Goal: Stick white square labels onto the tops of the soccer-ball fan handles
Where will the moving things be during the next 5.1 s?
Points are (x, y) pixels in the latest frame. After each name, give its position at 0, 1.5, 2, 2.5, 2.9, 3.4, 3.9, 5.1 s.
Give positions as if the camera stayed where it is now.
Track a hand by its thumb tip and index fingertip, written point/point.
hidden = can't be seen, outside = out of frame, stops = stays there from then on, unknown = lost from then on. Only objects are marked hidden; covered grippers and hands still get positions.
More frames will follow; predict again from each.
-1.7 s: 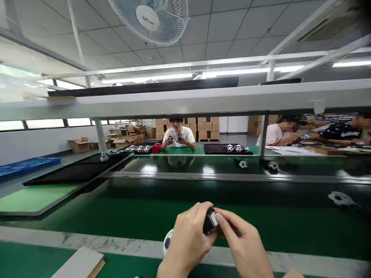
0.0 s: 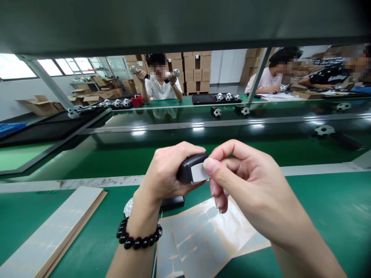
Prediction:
soccer-ball fan with black handle: (189, 169) (191, 173) (192, 172) (188, 171) (193, 179) (190, 174) (195, 165) (221, 146)
soccer-ball fan with black handle: (167, 203) (167, 203) (167, 203) (167, 203) (167, 203) (167, 203) (167, 203) (182, 172)
white square label: (199, 172) (202, 174) (201, 173) (193, 171) (194, 179) (195, 175) hidden hidden
left hand: (212, 174)/(207, 157) (212, 174)/(208, 160) (210, 171)/(208, 160) (213, 178)/(207, 157) (211, 185)/(208, 163) (208, 182)/(204, 154) (192, 165)/(192, 140) (180, 172)/(187, 139)
right hand: (200, 160)/(210, 172) (197, 168)/(212, 173) (200, 164)/(210, 173) (222, 146)/(213, 134) (199, 153)/(191, 158) (184, 177)/(184, 149) (205, 147)/(206, 153) (218, 211)/(213, 209)

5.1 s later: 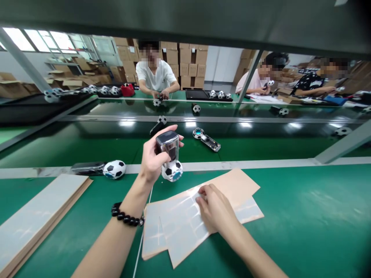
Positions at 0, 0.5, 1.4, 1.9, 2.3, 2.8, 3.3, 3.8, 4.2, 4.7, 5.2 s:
soccer-ball fan with black handle: (169, 155) (158, 155) (170, 156) (172, 157) (172, 166) (175, 169) (175, 168) (176, 168) (173, 169) (181, 148) (169, 143)
soccer-ball fan with black handle: (158, 125) (158, 125) (158, 125) (158, 125) (158, 125) (158, 125) (158, 125) (158, 125) (158, 125) (158, 125) (213, 118)
white square label: hidden hidden hidden (200, 198) (187, 169) (182, 170) (182, 170) (183, 168) (178, 171) (182, 150) hidden
left hand: (168, 159)/(176, 128) (172, 145)/(171, 138) (185, 157)/(185, 144) (186, 161)/(187, 148) (187, 172)/(191, 157) (185, 175)/(194, 162) (185, 175)/(194, 162) (187, 174)/(194, 160) (185, 180)/(188, 159) (190, 152)/(189, 141) (171, 159)/(175, 145)

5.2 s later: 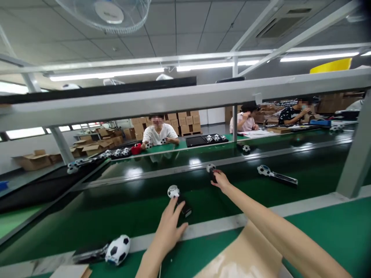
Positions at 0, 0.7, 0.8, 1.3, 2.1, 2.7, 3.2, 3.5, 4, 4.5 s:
soccer-ball fan with black handle: (179, 201) (261, 186) stops
soccer-ball fan with black handle: (212, 172) (175, 207) (178, 212) (186, 220) (187, 232) (191, 237) (191, 236) (190, 237) (189, 240) (182, 245)
white square label: hidden hidden hidden outside (193, 241) (190, 248) (190, 247) (189, 248) (189, 247) (183, 250)
left hand: (183, 220)/(185, 201) (186, 199)/(178, 196) (186, 201)/(178, 197) (196, 217)/(190, 211) (209, 255)/(189, 211) (211, 253)/(195, 212) (208, 253)/(192, 210) (208, 251)/(197, 216) (208, 249)/(198, 220) outside/(188, 219)
right hand: (201, 172)/(202, 168) outside outside outside (191, 235)/(202, 237) (190, 238)/(199, 245) (189, 240)/(200, 244) (185, 244)/(199, 244) (191, 240)/(198, 244) (184, 242)/(187, 232)

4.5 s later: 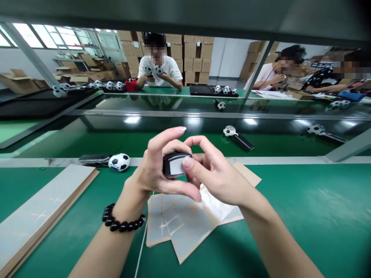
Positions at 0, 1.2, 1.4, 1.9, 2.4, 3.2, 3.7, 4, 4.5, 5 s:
soccer-ball fan with black handle: (176, 164) (215, 136) stops
soccer-ball fan with black handle: (107, 161) (113, 162) (119, 159) (132, 141) (113, 128) hidden hidden hidden (174, 128) (179, 130)
white square label: hidden hidden hidden hidden hidden (194, 143) (190, 153) (188, 152) (189, 151) (191, 153)
left hand: (203, 205)/(191, 133) (118, 149)/(104, 153) (124, 149)/(108, 152) (143, 129)/(116, 114) (157, 116)/(154, 119) (205, 157)/(190, 142) (206, 157)/(191, 145) (205, 154)/(191, 143) (204, 152)/(192, 143) (205, 157)/(193, 143)
right hand: (179, 160)/(182, 155) (201, 202)/(198, 205) (195, 201)/(195, 198) (195, 202)/(194, 203) unknown

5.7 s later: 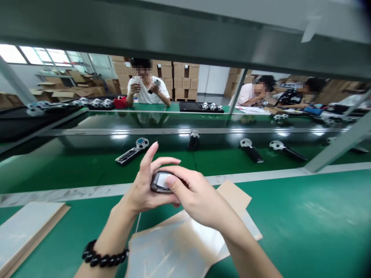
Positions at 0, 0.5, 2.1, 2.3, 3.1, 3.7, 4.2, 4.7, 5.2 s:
soccer-ball fan with black handle: (163, 182) (171, 173) (237, 192) stops
soccer-ball fan with black handle: (132, 151) (132, 151) (134, 150) (137, 153) (167, 182) (173, 184) (172, 183) (173, 181) (170, 177)
white square label: (164, 181) (172, 171) hidden hidden hidden hidden hidden hidden hidden
white square label: hidden hidden hidden hidden (179, 185) (180, 185) (179, 185) (179, 183) (173, 175)
left hand: (181, 199)/(158, 142) (182, 183)/(165, 142) (117, 149)/(131, 145) unknown
right hand: (163, 178)/(154, 185) (165, 180)/(164, 169) (198, 253)/(196, 253) (199, 253)/(197, 257) (175, 178)/(189, 180) (175, 181)/(191, 183) (175, 182)/(190, 182) (186, 169)/(188, 180) (170, 170)/(176, 171)

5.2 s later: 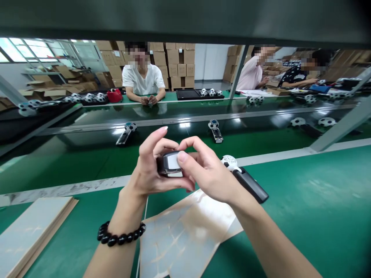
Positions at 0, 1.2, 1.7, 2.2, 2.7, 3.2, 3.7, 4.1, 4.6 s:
soccer-ball fan with black handle: (170, 164) (196, 136) stops
soccer-ball fan with black handle: (126, 134) (145, 133) (126, 148) (143, 159) (170, 153) (177, 159) stops
white square label: hidden hidden hidden (196, 174) (189, 151) (185, 156) stops
left hand: (196, 191)/(171, 128) (147, 137)/(143, 135) (105, 134)/(112, 133) (92, 118)/(127, 128) (182, 151)/(176, 143) (193, 154)/(186, 148) stops
right hand: (170, 156)/(177, 158) (212, 248)/(207, 248) unknown

